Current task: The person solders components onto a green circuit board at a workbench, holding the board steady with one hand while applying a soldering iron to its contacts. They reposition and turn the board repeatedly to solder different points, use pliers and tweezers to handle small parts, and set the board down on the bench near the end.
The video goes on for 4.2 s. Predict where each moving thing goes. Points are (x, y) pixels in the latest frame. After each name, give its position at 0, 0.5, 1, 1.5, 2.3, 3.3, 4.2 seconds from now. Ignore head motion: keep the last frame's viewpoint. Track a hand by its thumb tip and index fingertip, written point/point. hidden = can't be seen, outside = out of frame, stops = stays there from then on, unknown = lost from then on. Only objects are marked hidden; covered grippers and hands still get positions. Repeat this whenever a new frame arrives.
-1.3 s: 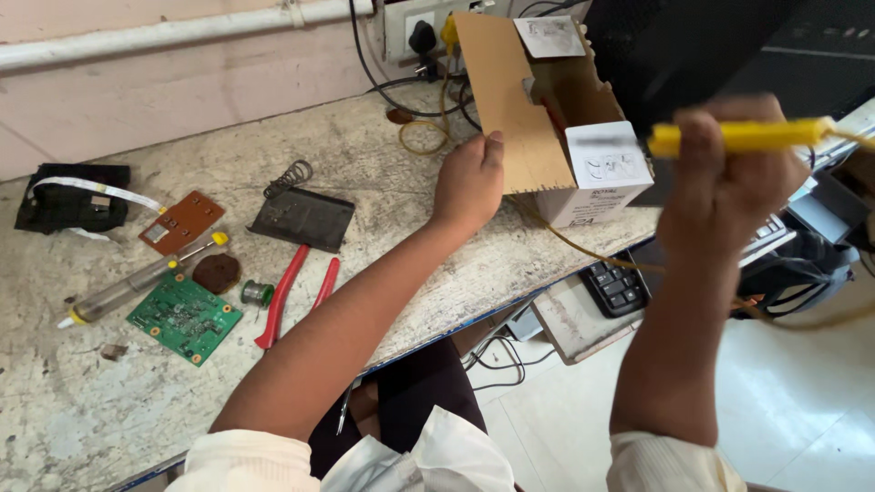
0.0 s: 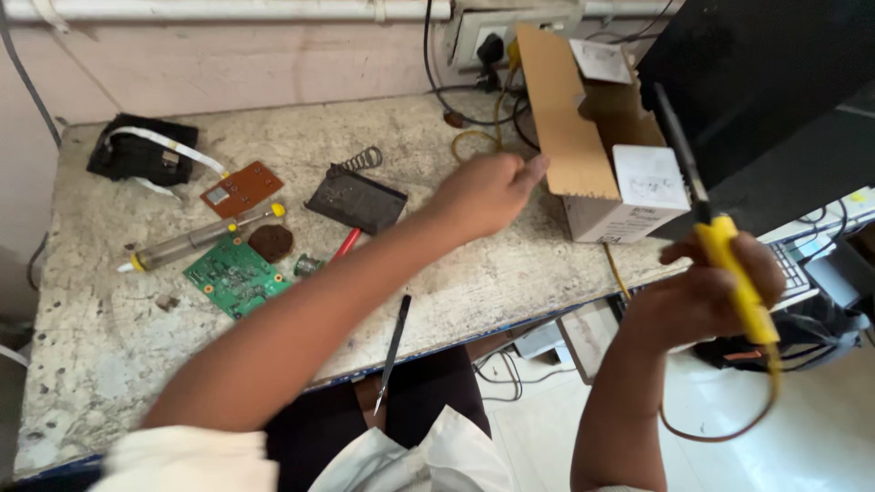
yellow soldering iron: (716, 238) (489, 235) (508, 192) (525, 190) (539, 191) (555, 241) (544, 232)
left hand: (546, 162)/(509, 204) (251, 163)/(235, 156) (222, 162)/(198, 159) (214, 222)/(193, 203) (170, 213)/(149, 208) (191, 288)/(167, 292) (270, 330)/(229, 248)
right hand: (724, 280)/(748, 245) (460, 248)/(460, 246) (473, 218)/(480, 208) (505, 221)/(509, 199) (503, 228)/(522, 202) (505, 282)/(536, 256) (569, 247)/(566, 227)

